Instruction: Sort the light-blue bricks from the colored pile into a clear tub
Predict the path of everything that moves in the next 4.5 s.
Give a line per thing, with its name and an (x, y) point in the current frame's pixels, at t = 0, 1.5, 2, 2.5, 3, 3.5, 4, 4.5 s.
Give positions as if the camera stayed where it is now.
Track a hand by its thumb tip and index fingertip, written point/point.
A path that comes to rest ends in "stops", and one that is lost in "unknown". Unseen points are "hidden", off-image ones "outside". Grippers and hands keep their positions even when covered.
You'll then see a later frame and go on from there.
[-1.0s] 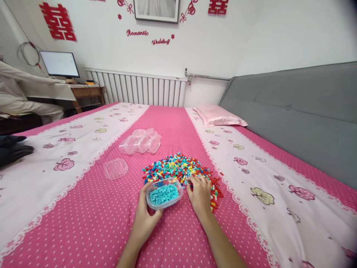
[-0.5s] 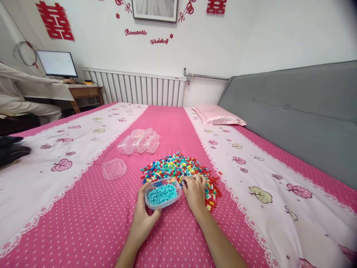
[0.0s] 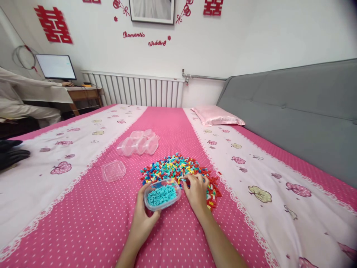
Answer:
clear plastic tub of light-blue bricks: (162, 194) (169, 200) (171, 202) stops
small light-blue brick: (184, 179) (177, 197) hidden hidden hidden hidden hidden hidden
left hand: (159, 206)/(150, 185) (162, 216)/(161, 188) (162, 217)/(162, 189) (163, 217)/(162, 190) (163, 220)/(164, 192) stops
right hand: (186, 181)/(183, 180) (181, 195)/(177, 196) (182, 199)/(177, 203) (181, 200)/(176, 201) (174, 206)/(171, 205) (171, 210)/(169, 211) (168, 210)/(167, 214) (171, 206)/(167, 209)

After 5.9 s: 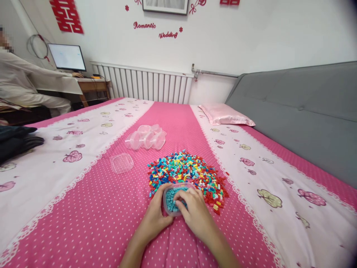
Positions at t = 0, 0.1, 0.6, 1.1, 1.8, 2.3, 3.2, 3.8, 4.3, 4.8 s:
right hand: (179, 200)/(174, 202) (180, 200)/(177, 203) (184, 205)/(181, 211) (183, 204)/(181, 213) (184, 197)/(178, 204) (216, 176)/(211, 173) (193, 206)/(184, 214) (200, 204)/(187, 208) (176, 172)/(174, 173) (173, 176)/(174, 177)

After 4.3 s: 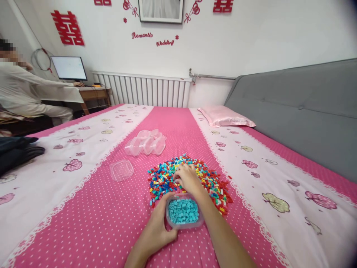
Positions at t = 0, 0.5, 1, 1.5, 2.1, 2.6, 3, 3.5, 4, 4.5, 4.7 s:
small light-blue brick: hidden hidden (183, 173) (185, 214) hidden hidden hidden hidden hidden hidden hidden
right hand: (177, 177)/(174, 178) (174, 181)/(175, 182) (184, 175)/(181, 173) (185, 215)/(186, 215) (190, 222)/(192, 222) (191, 218)/(192, 224) (188, 224)/(191, 221) (193, 215)/(191, 226) (195, 205)/(188, 214) (210, 180)/(205, 178) (196, 178)/(190, 175)

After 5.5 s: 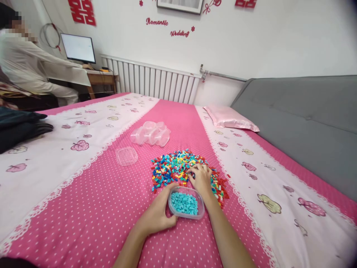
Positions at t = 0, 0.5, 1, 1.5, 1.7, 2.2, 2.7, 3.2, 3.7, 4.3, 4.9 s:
clear plastic tub of light-blue bricks: (186, 203) (186, 203) (186, 202) (189, 207) (189, 208) (189, 208) (189, 208) (189, 208) (189, 207) (190, 206) (192, 206)
small light-blue brick: hidden hidden (195, 162) (195, 211) (198, 216) hidden hidden hidden hidden hidden hidden
left hand: (173, 215)/(178, 185) (173, 215)/(178, 185) (173, 216)/(178, 185) (174, 222)/(182, 192) (175, 221)/(182, 192) (175, 221)/(183, 192) (176, 221)/(184, 192) (175, 222)/(185, 193) (177, 220)/(183, 191) (176, 219)/(184, 190) (177, 218)/(184, 188)
right hand: (189, 173)/(187, 173) (190, 172)/(188, 171) (196, 163)/(193, 162) (197, 213)/(196, 212) (199, 216)/(197, 217) (193, 213)/(197, 221) (194, 213)/(196, 221) (193, 216)/(195, 219) (195, 215)/(198, 219) (213, 187)/(208, 185) (223, 184)/(215, 181)

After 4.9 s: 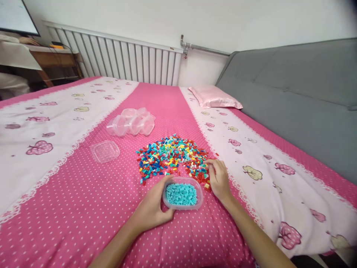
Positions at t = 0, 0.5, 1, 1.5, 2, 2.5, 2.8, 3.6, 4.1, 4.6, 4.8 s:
small light-blue brick: hidden hidden hidden hidden hidden (167, 152) (186, 179) (195, 200) hidden hidden hidden
right hand: (211, 166)/(203, 164) (172, 153)/(171, 151) (165, 156)/(166, 153) (164, 157)/(168, 156) (162, 160)/(164, 157) (169, 154)/(168, 152) (189, 180)/(185, 180) (198, 202)/(197, 204) (196, 205)/(197, 213) (197, 203)/(198, 210) (198, 200)/(198, 208)

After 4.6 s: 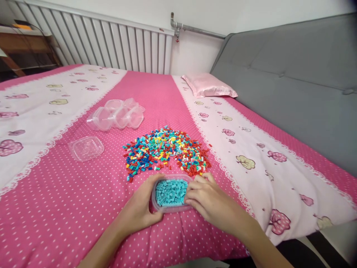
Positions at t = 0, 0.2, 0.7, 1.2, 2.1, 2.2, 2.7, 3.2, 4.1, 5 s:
right hand: (186, 200)/(187, 207) (187, 197)/(188, 205) (191, 195)/(185, 201) (183, 199)/(186, 198) (183, 196)/(188, 202) (183, 198)/(186, 203) (181, 200)/(183, 204) (184, 192)/(187, 202) (182, 192)/(185, 197) (188, 196)/(187, 204)

